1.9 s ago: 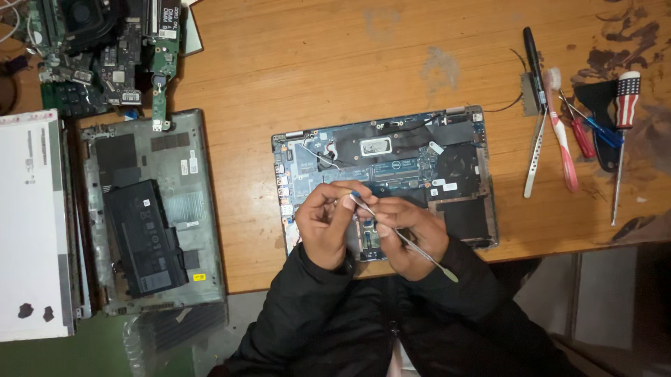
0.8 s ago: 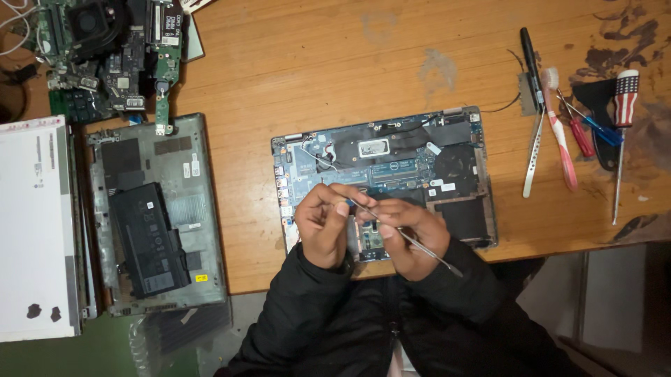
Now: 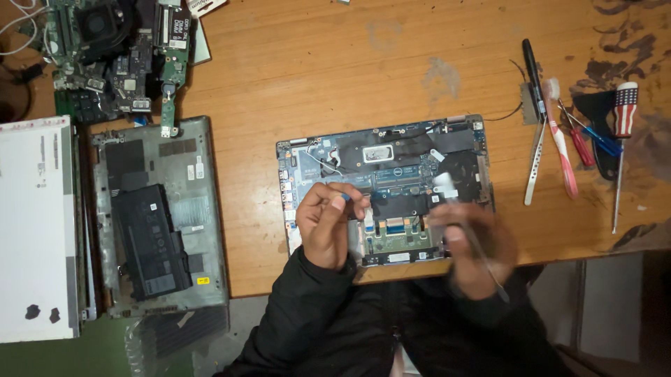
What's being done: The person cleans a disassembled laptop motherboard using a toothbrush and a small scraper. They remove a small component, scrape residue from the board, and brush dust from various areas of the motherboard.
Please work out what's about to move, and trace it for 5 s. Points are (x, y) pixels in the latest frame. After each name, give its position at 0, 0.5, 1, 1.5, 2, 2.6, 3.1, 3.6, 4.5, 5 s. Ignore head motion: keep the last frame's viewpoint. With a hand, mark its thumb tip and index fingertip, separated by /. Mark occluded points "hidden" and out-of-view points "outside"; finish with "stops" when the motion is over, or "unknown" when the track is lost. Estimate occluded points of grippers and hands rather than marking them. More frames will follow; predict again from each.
thin metal spatula: (481, 257) (580, 211) (554, 187) stops
tiny blue component: (345, 197) (351, 195) (352, 193) (353, 195) (354, 194) (357, 191) (360, 189) hidden hidden hidden
flat gray notched scraper blade: (528, 104) (528, 104) (528, 104) (528, 104) hidden hidden (444, 177) (371, 208) (375, 219) (375, 223)
pink toothbrush: (559, 136) (559, 136) (579, 128) (583, 122) stops
small blue screwdriver: (596, 136) (596, 136) (604, 131) (612, 124) (621, 138) stops
small red screwdriver: (580, 143) (580, 143) (594, 138) (598, 129) hidden hidden (607, 140) stops
left hand: (338, 199)/(340, 205) (343, 196)/(345, 202) (345, 195)/(347, 201) (345, 195)/(348, 201) (346, 196)/(349, 202) (351, 195)/(355, 195) (355, 194)/(364, 190) (359, 201)/(365, 195) (367, 209)/(377, 205) (362, 216)/(376, 208)
right hand: (452, 229)/(459, 208) (529, 243)/(593, 156) (498, 229)/(572, 147) (516, 235)/(550, 144) (521, 118)/(534, 115) (538, 96)/(544, 95) (473, 170)/(469, 170) (380, 218)/(374, 198) (384, 214)/(381, 228) (385, 215)/(378, 226)

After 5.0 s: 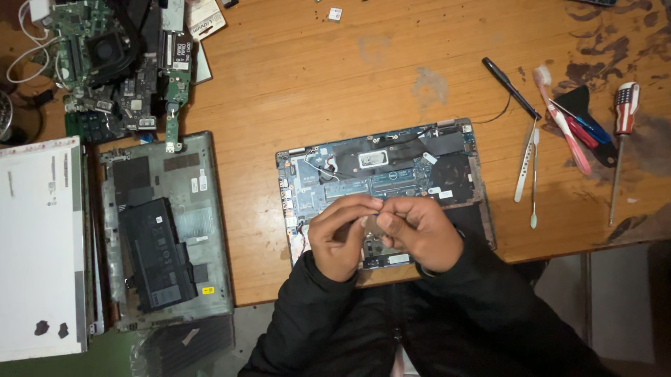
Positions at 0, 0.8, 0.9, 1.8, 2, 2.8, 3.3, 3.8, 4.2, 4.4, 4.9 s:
flat gray notched scraper blade: (373, 225) (367, 234) (365, 234) (363, 231) (362, 231) (366, 233) (361, 228) (364, 230) (363, 231) (362, 228) (357, 235)
left hand: (361, 220)/(373, 210) (358, 226)/(369, 220) (357, 225)/(368, 219) (356, 223)/(365, 217) (354, 226)/(363, 218) (356, 225)/(365, 219) (351, 222)/(360, 215) (352, 222)/(362, 215) (355, 227)/(361, 217) (354, 225)/(360, 216) (350, 229)/(359, 219)
right hand: (382, 218)/(376, 229) (376, 228)/(364, 241) (375, 228)/(366, 243) (374, 225)/(375, 244) (372, 226)/(367, 241) (375, 227)/(377, 239) (373, 223)/(367, 238) (372, 224)/(373, 238) (374, 224)/(370, 242) (373, 224)/(366, 240) (369, 228)/(364, 242)

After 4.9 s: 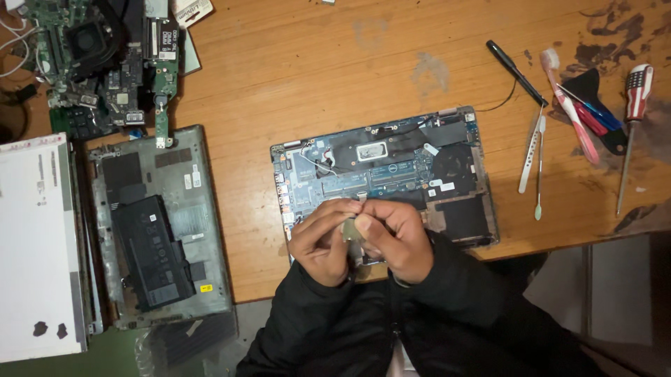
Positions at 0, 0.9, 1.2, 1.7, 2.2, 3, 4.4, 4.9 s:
flat gray notched scraper blade: (351, 228) (348, 223) (350, 224) (348, 222) (344, 225) (344, 225) (344, 222) (342, 218)
left hand: (344, 222)/(353, 212) (342, 218)/(349, 208) (343, 219)/(348, 209) (340, 218)/(348, 207) (335, 220)/(346, 212) (335, 219)/(341, 211) (335, 217)/(339, 209) (335, 212)/(340, 205)
right hand: (363, 221)/(358, 236) (360, 216)/(358, 232) (361, 215)/(358, 232) (359, 216)/(356, 232) (356, 218)/(358, 237) (353, 218)/(357, 235) (355, 212)/(344, 227) (354, 212)/(357, 230)

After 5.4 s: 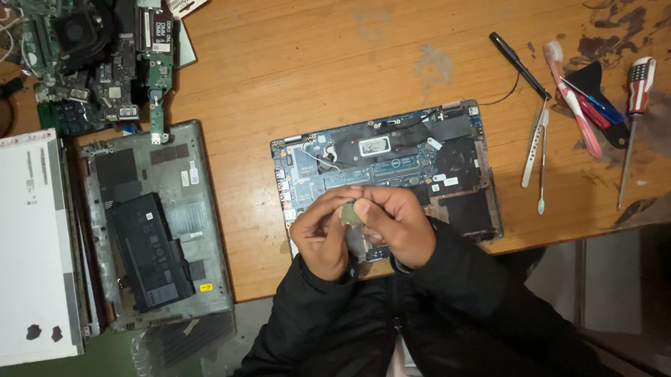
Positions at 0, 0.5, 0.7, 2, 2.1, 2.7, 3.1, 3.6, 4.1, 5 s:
tiny blue component: hidden hidden hidden (340, 183) (340, 184) (341, 187) (343, 186) (370, 200) (399, 214) hidden
flat gray notched scraper blade: (350, 214) (350, 214) (355, 207) (542, 132) (546, 131) (578, 141) (576, 139) (421, 199) (417, 201) (409, 204)
left hand: (342, 211)/(353, 200) (341, 212)/(351, 201) (344, 212)/(352, 202) (335, 190)/(343, 182) (334, 190)/(342, 184) (335, 193)/(342, 185) (339, 194)/(343, 187) (389, 213)/(391, 205) (397, 220)/(400, 210) (359, 200)/(365, 213)
right hand: (363, 204)/(352, 218) (362, 203)/(347, 218) (368, 198)/(350, 215) (553, 134)/(565, 124) (556, 134)/(564, 128) (567, 141)/(577, 133) (580, 136)/(578, 127) (399, 207)/(401, 189) (408, 197)/(407, 213) (402, 211)/(396, 193)

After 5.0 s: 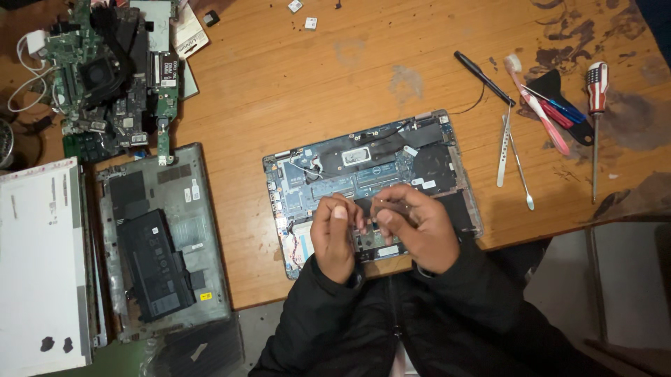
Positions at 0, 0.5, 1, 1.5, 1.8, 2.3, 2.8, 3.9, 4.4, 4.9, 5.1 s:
tiny blue component: hidden hidden (365, 203) (367, 211) (368, 216) (369, 226) hidden (245, 224) stops
flat gray notched scraper blade: (388, 209) (381, 207) (382, 207) (370, 218) (382, 209) (407, 193) (522, 172) (544, 177) (538, 177) (519, 185) (519, 185)
left hand: (340, 208)/(347, 220) (361, 210)/(367, 206) (362, 211)/(368, 205) (361, 218)/(367, 205) (367, 217)/(369, 208) (362, 232)/(366, 229) (265, 238)/(276, 249) (238, 241)/(230, 232) (308, 235)/(298, 217) (360, 257)/(353, 230) (368, 275)/(365, 255)
right hand: (382, 217)/(376, 200) (383, 214)/(377, 199) (396, 208)/(385, 203) (377, 222)/(377, 209) (387, 211)/(389, 199) (411, 195)/(411, 185) (507, 167)/(524, 164) (524, 180)/(549, 177) (532, 181)/(536, 176) (470, 181)/(478, 183) (450, 189)/(458, 189)

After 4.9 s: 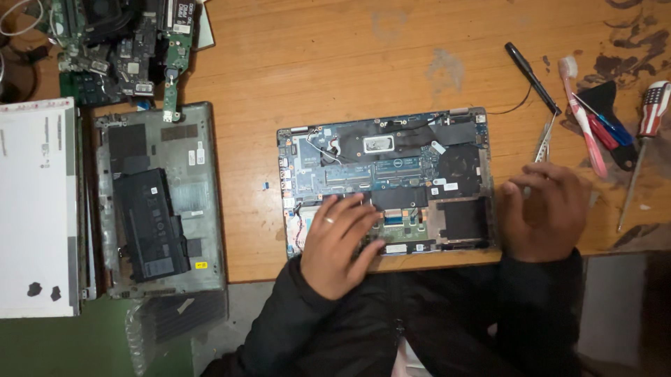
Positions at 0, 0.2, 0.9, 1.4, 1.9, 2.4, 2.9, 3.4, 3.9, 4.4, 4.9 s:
red and black connector wire: (299, 228) (299, 228) (299, 228) (297, 231) (294, 233) (288, 249) (299, 243) stops
left hand: (379, 242)/(377, 214) (383, 262)/(384, 242) (252, 241)/(253, 234) (294, 221)/(288, 211) (298, 219)/(293, 216) (271, 242)/(266, 240) (274, 237)/(274, 228) (277, 224)/(283, 212) (279, 222)/(282, 206) (287, 226)/(283, 217) (280, 230)/(284, 215)
right hand: (509, 182)/(517, 185) (486, 187)/(495, 189) (402, 229)/(408, 220) (348, 273)/(350, 261) (345, 269)/(351, 260) stops

